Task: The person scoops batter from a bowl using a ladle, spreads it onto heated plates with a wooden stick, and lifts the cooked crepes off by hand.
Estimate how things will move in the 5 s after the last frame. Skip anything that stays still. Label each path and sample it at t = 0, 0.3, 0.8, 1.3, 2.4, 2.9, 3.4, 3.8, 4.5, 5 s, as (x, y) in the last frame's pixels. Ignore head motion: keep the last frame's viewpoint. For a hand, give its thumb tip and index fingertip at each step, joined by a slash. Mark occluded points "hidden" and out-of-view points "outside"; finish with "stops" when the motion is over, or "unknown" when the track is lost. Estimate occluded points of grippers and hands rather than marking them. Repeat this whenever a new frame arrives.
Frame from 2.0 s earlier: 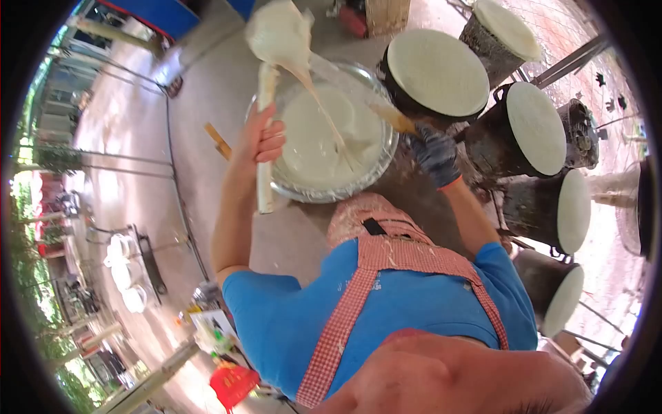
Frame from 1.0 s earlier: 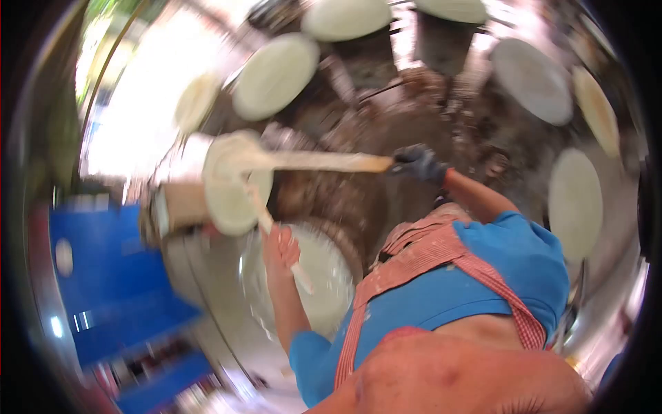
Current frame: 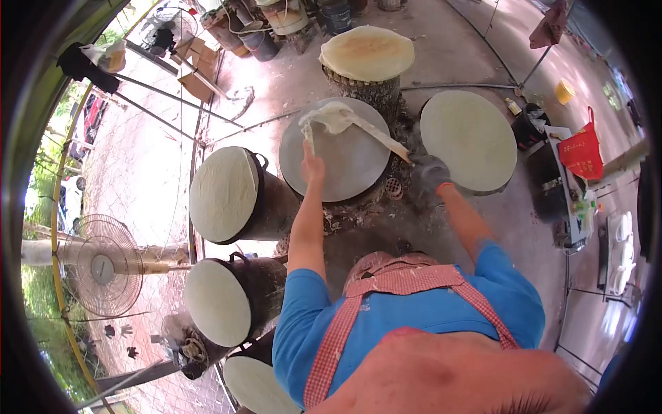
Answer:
ladle with pale handle: (309, 140) (287, 127) (288, 221) (289, 227) (305, 281) (313, 298) (324, 310) (314, 318) (287, 334) (296, 321)
flat wooden spreading stick: (378, 135) (369, 130) (340, 144) (351, 139) (333, 147) (326, 131) (310, 149) (413, 159) (351, 207) (365, 184)
left hand: (315, 159)/(305, 140) (298, 144)/(282, 126) (298, 245)/(285, 228) (298, 250)/(285, 233) (327, 288)/(311, 284) (333, 299)/(317, 298) (341, 309)/(327, 309) (328, 322)/(316, 318) (301, 349)/(294, 331) (309, 336)/(307, 325)
right hand: (413, 165)/(408, 155) (386, 160)/(388, 152) (361, 160)/(362, 155) (364, 161)/(364, 159) (374, 138)/(368, 136) (366, 125)/(354, 124) (358, 128)/(354, 130) (462, 157)/(456, 154) (375, 227)/(373, 217) (391, 206)/(387, 201)

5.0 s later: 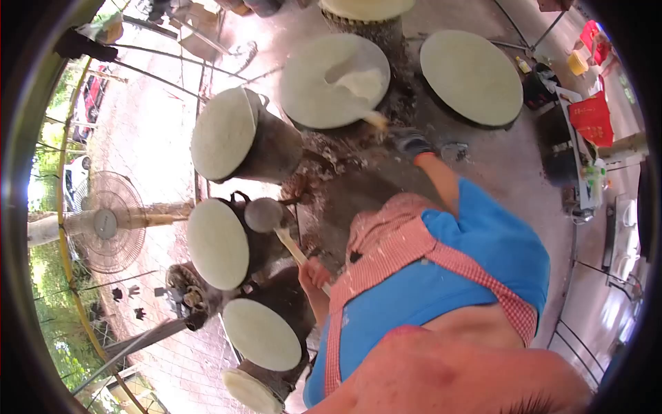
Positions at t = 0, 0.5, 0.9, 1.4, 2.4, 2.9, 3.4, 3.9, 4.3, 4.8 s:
ladle with pale handle: (290, 246) (303, 221) (303, 232) (295, 239) (314, 169) (310, 253) (364, 285) (381, 307) (433, 350) (441, 360)
flat wooden spreading stick: (364, 112) (377, 60) (355, 83) (378, 44) (363, 123) (343, 180) (366, 177) (350, 212) (369, 366) (371, 390)
left hand: (303, 263)/(300, 250) (315, 236)/(315, 248) (317, 245)/(319, 256) (300, 251)/(301, 248) (320, 170)/(321, 176) (315, 259)/(312, 248) (372, 292)/(367, 281) (390, 308)/(379, 302) (440, 346)/(432, 348) (449, 355)/(441, 358)
right hand: (392, 134)/(388, 130) (395, 80)/(397, 77) (372, 92)/(378, 88) (400, 75)/(398, 67) (400, 141)/(395, 129) (388, 169)/(385, 163) (392, 148)/(391, 145) (363, 178)/(360, 179) (343, 346)/(341, 351) (340, 387)/(339, 388)

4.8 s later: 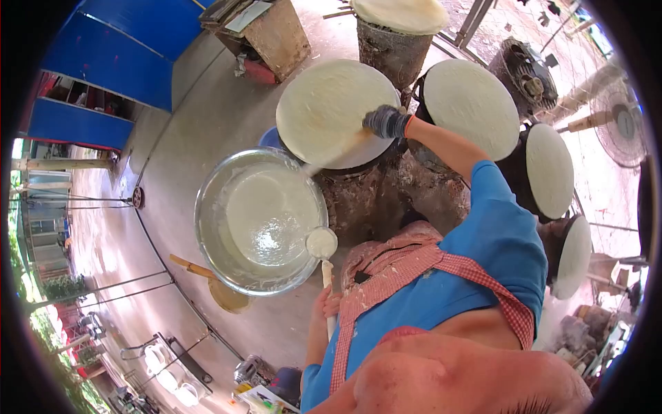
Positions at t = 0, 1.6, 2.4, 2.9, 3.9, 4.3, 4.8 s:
ladle with pale handle: (327, 274) (301, 251) (277, 249) (128, 342) (348, 172) (333, 103) (280, 88)
flat wooden spreading stick: (336, 153) (297, 95) (300, 229) (162, 199) (436, 178) (391, 109) (379, 86)
left hand: (327, 288)/(331, 278) (310, 259)/(307, 248) (278, 246)/(281, 253) (138, 343)/(132, 331) (339, 177)/(356, 170) (342, 109)/(333, 99) (295, 110)/(279, 89)
right hand: (374, 129)/(372, 125) (344, 84)/(341, 78) (327, 225)/(331, 216) (239, 190)/(232, 168) (468, 214)/(470, 207) (422, 143)/(420, 128) (394, 122)/(393, 116)

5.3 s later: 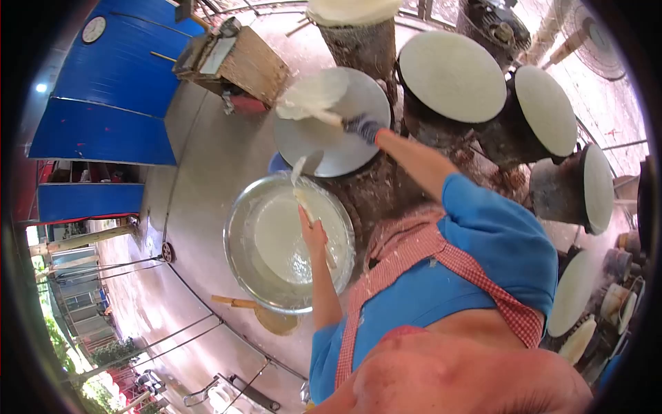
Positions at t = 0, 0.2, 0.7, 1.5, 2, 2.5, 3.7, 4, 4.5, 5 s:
ladle with pale handle: (303, 205) (303, 207) (304, 201) (331, 245) (343, 259) (355, 273) (337, 318) (338, 309) (345, 286) (368, 258)
flat wooden spreading stick: (323, 115) (348, 104) (328, 119) (333, 125) (320, 111) (303, 126) (350, 178) (355, 166) (377, 151) (370, 88)
left hand: (319, 225)/(301, 208) (317, 227)/(300, 211) (323, 223)/(302, 209) (357, 248)/(338, 252) (369, 259)/(351, 261) (379, 273)/(365, 276) (353, 333)/(344, 318) (340, 318)/(332, 306) (364, 300)/(362, 291) (379, 267)/(378, 261)
right hand: (358, 123)/(357, 119) (368, 127)/(368, 126) (374, 120)/(369, 115) (368, 100)/(365, 103) (350, 91)/(349, 93) (350, 88)/(350, 89) (399, 188)/(393, 180) (396, 177)/(393, 169) (405, 159)/(400, 159) (393, 104)/(392, 103)

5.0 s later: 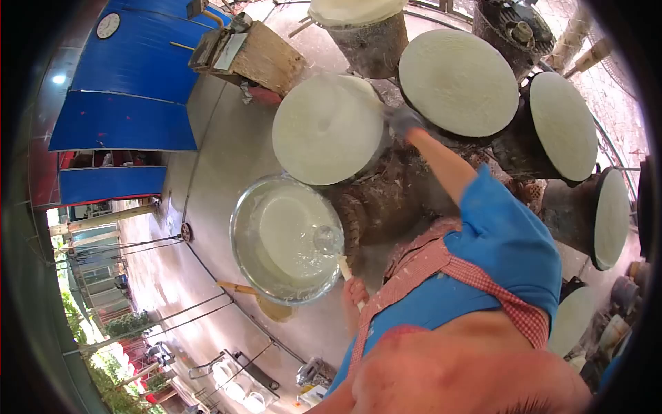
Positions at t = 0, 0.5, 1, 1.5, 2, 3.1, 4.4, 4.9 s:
ladle with pale handle: (344, 269) (318, 279) (312, 272) (297, 206) (330, 226) (427, 112) (390, 204) (418, 215)
flat wooden spreading stick: (364, 96) (372, 101) (361, 108) (369, 112) (366, 182) (486, 101) (489, 139) (490, 155)
left hand: (354, 278)/(354, 272) (329, 294)/(330, 283) (316, 284)/(318, 270) (305, 204)/(302, 210) (329, 230)/(337, 232) (438, 116)/(429, 114) (384, 210)/(381, 227) (409, 242)/(414, 225)
right hand: (386, 114)/(388, 112) (388, 136)/(390, 133) (377, 122)/(383, 119) (408, 142)/(403, 132) (407, 202)/(401, 191) (505, 144)/(505, 136) (490, 144)/(493, 135) (501, 214)/(501, 209)

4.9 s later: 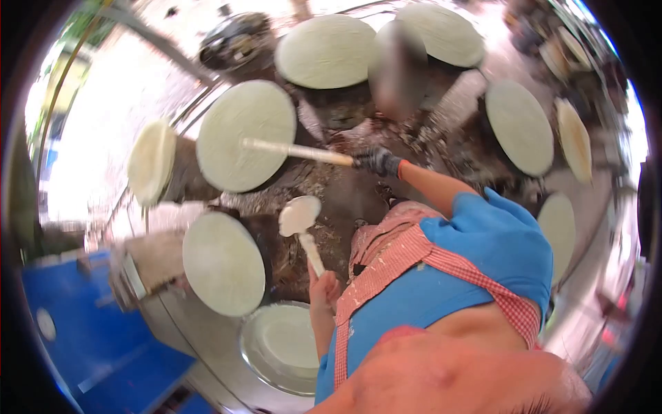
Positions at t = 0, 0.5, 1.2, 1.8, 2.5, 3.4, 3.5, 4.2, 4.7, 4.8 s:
ladle with pale handle: (310, 248) (397, 173) (414, 112) (413, 93) (472, 101) (478, 120) (472, 132) (343, 365) (338, 347) (334, 344)
flat wooden spreading stick: (302, 152) (493, 125) (432, 60) (443, 8) hidden (583, 116) (557, 76) (301, 326) (310, 325) (317, 329)
large round crepe: (443, 34) (443, 34) (443, 34) (443, 29) (575, 91) (579, 133) (579, 133) hidden hidden hidden
left hand: (326, 268)/(319, 255) (390, 184)/(402, 179) (408, 119)/(418, 117) (410, 97)/(412, 101) (466, 105)/(462, 107) (477, 128)/(480, 124) (471, 140)/(475, 133) (352, 362)/(343, 361) (338, 343)/(341, 344) (332, 343)/(336, 344)
right hand: (358, 166)/(356, 163) (494, 140)/(495, 140) (469, 78)/(467, 74) (464, 16)/(465, 16) (591, 120)/(592, 121) (576, 131)/(576, 138) (556, 103)/(555, 106) (302, 309)/(295, 299) (315, 316)/(309, 306) (321, 317)/(316, 306)

